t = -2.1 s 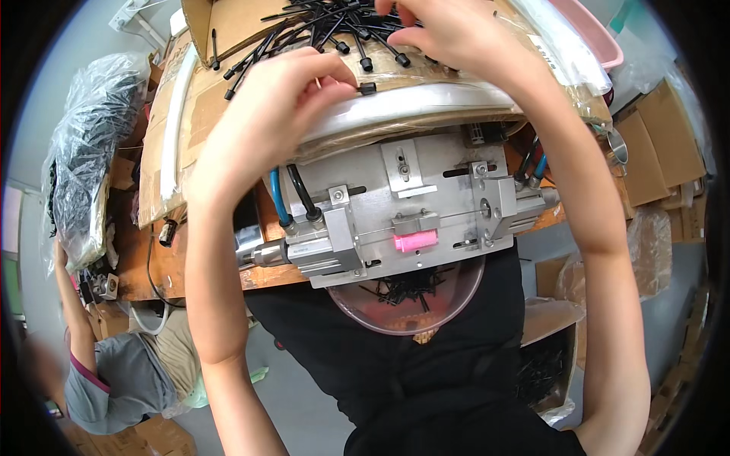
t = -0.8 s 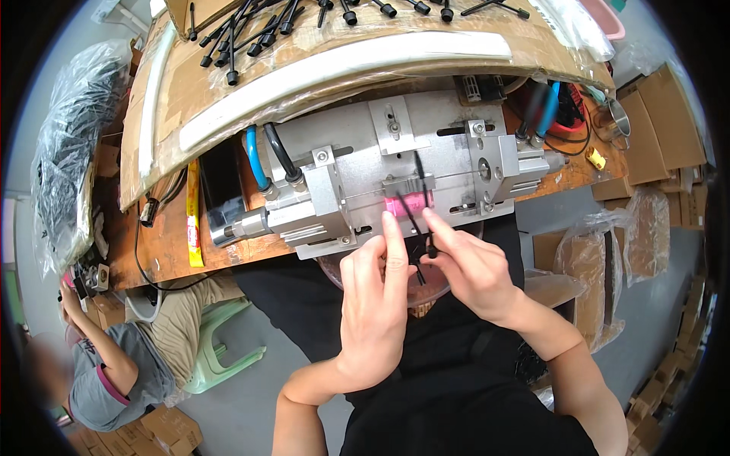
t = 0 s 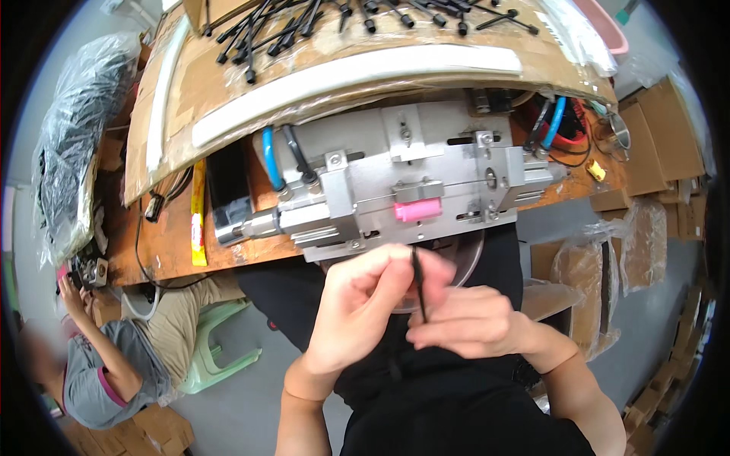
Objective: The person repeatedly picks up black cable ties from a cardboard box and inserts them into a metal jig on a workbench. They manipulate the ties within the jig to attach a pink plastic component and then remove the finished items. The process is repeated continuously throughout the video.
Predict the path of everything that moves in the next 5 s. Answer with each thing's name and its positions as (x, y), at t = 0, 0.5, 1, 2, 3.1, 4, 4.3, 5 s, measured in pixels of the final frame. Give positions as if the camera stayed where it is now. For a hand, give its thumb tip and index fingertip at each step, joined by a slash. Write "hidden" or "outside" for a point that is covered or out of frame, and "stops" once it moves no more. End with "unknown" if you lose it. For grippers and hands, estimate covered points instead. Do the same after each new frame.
black cable tie: (420, 291) (395, 397) (495, 282) hidden hidden hidden hidden hidden
black cable tie: hidden hidden hidden hidden (303, 52) (422, 209) hidden hidden
black cable tie: hidden hidden hidden hidden hidden (440, 204) (421, 205) hidden
left hand: (406, 263)/(439, 262) (174, 351)/(201, 380) (479, 285)/(488, 237) (236, 82)/(246, 57) (328, 127)/(311, 59) (414, 275)/(404, 221) (399, 280)/(383, 227) (249, 51)/(250, 38)
right hand: (423, 342)/(417, 330) (418, 420)/(421, 413) (497, 278)/(507, 275) (386, 13)/outside outside (440, 255)/(444, 210) (425, 257)/(421, 210) outside

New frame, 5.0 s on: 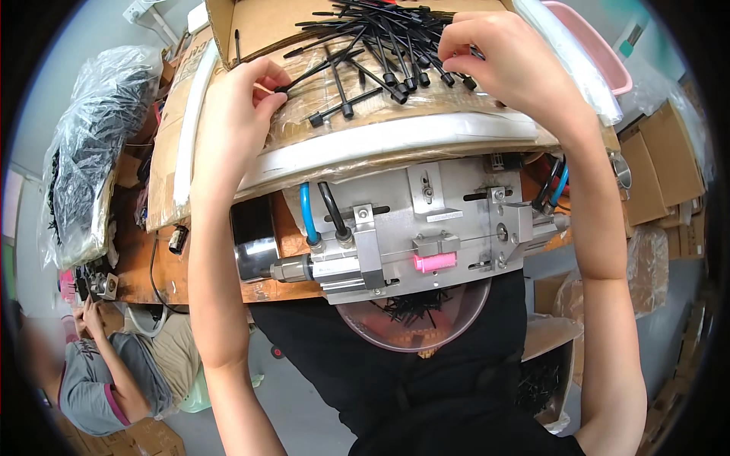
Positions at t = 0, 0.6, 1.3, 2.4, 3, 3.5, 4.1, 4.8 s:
black cable tie: (317, 70) (324, 73) (334, 79) stops
black cable tie: (348, 105) (371, 105) (392, 136) (434, 246) (444, 263) hidden hidden hidden
black cable tie: (338, 82) (338, 82) (338, 82) (338, 82) (338, 82) (325, 116) (357, 227) (347, 255)
black cable tie: hidden hidden hidden hidden hidden hidden (458, 254) (438, 270)
left hand: (280, 93)/(281, 79) (327, 120)/(331, 104) (373, 190)/(391, 166) (436, 303)/(439, 260) (386, 194)/(374, 133) (332, 158)/(335, 143) (365, 270)/(344, 205) (361, 296)/(337, 239)
right hand: (450, 56)/(447, 50) (375, 45)/(374, 39) (498, 105)/(486, 106) (505, 215)/(495, 195) (463, 103)/(452, 91) outside (457, 304)/(462, 262) (450, 179)/(441, 149)

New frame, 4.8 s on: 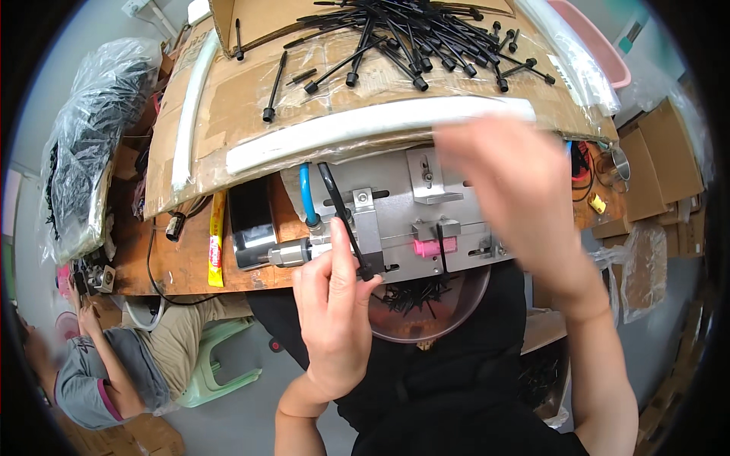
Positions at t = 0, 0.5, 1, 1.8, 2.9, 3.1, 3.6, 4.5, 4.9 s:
black cable tie: (340, 66) (340, 66) (340, 66) (340, 66) (340, 66) (327, 68) (399, 187) (444, 251) hidden
black cable tie: (351, 236) (364, 234) (462, 221) (460, 245) (450, 246) hidden hidden hidden hidden
black cable tie: (403, 65) (403, 65) (403, 65) (403, 65) (403, 65) (388, 72) (416, 138) (449, 246) (447, 240)
left hand: (364, 281)/(341, 218) (377, 283)/(357, 222) (423, 279)/(459, 233) (443, 306)/(459, 266) (396, 217)/(422, 171) (300, 97)/(309, 82) (387, 267)/(402, 222) (418, 318)/(427, 260) (389, 241)/(416, 183)
right hand: (455, 162)/(447, 131) (374, 1)/outside (491, 170)/(469, 162) (487, 215)/(473, 187) (495, 141)/(490, 128) (413, 76)/(395, 73) (552, 30)/outside (453, 294)/(453, 252) (457, 275)/(451, 230)

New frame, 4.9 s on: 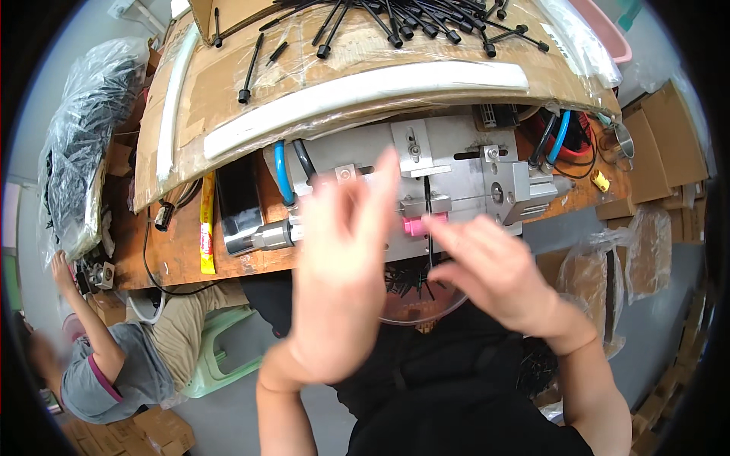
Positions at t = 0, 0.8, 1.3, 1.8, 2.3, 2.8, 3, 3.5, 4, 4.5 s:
black cable tie: (335, 28) (387, 180) (417, 208) hidden hidden hidden hidden hidden hidden hidden
black cable tie: hidden hidden (536, 102) (427, 217) hidden hidden hidden hidden hidden hidden
black cable tie: (251, 68) (251, 68) (251, 68) (251, 68) (255, 66) (407, 209) (425, 204) (428, 234) hidden hidden
black cable tie: hidden hidden hidden hidden hidden (316, 40) (316, 40) (329, 66) (342, 95) (426, 203)
left hand: (367, 221)/(390, 156) (379, 262)/(386, 200) (421, 272)/(424, 218) (397, 286)/(397, 227) (245, 102)/(246, 91) (414, 277)/(415, 224) (429, 269)/(431, 218) (316, 86)/(340, 56) (352, 210)/(366, 129) (423, 269)/(428, 214)
right hand: (444, 255)/(432, 206) outside (522, 209)/(530, 173) (433, 274)/(427, 224) outside outside (588, 7)/outside (440, 275)/(444, 227) (462, 235)/(461, 175) (545, 175)/(538, 139)

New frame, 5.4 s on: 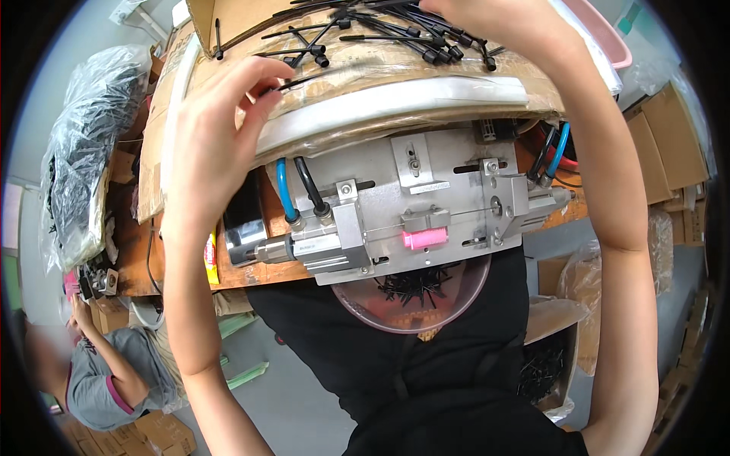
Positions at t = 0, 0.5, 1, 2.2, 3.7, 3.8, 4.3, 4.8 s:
black cable tie: (299, 81) (425, 216) (430, 218) hidden hidden hidden hidden hidden
black cable tie: hidden hidden hidden (337, 108) (322, 126) (334, 128) (420, 223) (422, 200)
black cable tie: hidden hidden hidden hidden (333, 40) (333, 40) (413, 115) (488, 215)
left hand: (270, 97)/(282, 69) (435, 276)/(428, 231) (441, 284)/(430, 231) (381, 264)/(387, 220) (298, 103)/(312, 99) (295, 105)/(314, 95) (420, 284)/(425, 238) (420, 259)/(429, 200)
right hand: outside (604, 37)/(572, 31) (463, 276)/(470, 233) (470, 6)/(458, 3) (437, 101)/(406, 72) (383, 20)/(366, 6) (530, 26)/(512, 14) (478, 262)/(487, 219)

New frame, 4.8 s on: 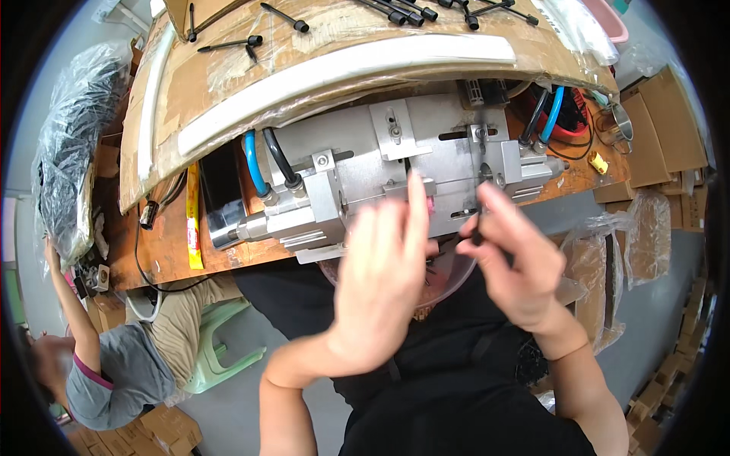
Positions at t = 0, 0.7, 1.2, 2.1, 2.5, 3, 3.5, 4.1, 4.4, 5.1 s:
black cable tie: (480, 182) (421, 216) hidden hidden hidden hidden hidden hidden hidden hidden
black cable tie: (285, 16) (388, 164) (415, 188) hidden hidden hidden hidden hidden hidden hidden
black cable tie: (229, 44) (229, 44) (229, 44) (399, 190) (413, 189) hidden hidden hidden hidden hidden
black cable tie: hidden hidden hidden hidden (558, 56) (414, 202) hidden hidden hidden hidden
black cable tie: hidden hidden (373, 5) (373, 5) (373, 5) (373, 5) (373, 29) (412, 188) (416, 187) hidden
black cable tie: hidden hidden hidden hidden hidden hidden outside outside (581, 3) (418, 201)
black cable tie: hidden hidden hidden hidden hidden hidden hidden (291, 34) (291, 34) (319, 29)
left hand: (408, 233)/(414, 169) (401, 243)/(399, 182) (411, 255)/(414, 196) (400, 257)/(402, 203) (410, 259)/(414, 202) (405, 262)/(396, 202) (391, 37)/(377, 19) (404, 266)/(420, 204) (408, 262)/(418, 202) (338, 98)/(340, 66)
right hand: (471, 236)/(479, 188) (442, 255)/(452, 198) (473, 213)/(479, 166) outside (563, 110)/(552, 81) (428, 260)/(418, 210) outside outside (577, 13)/outside (429, 257)/(418, 213)

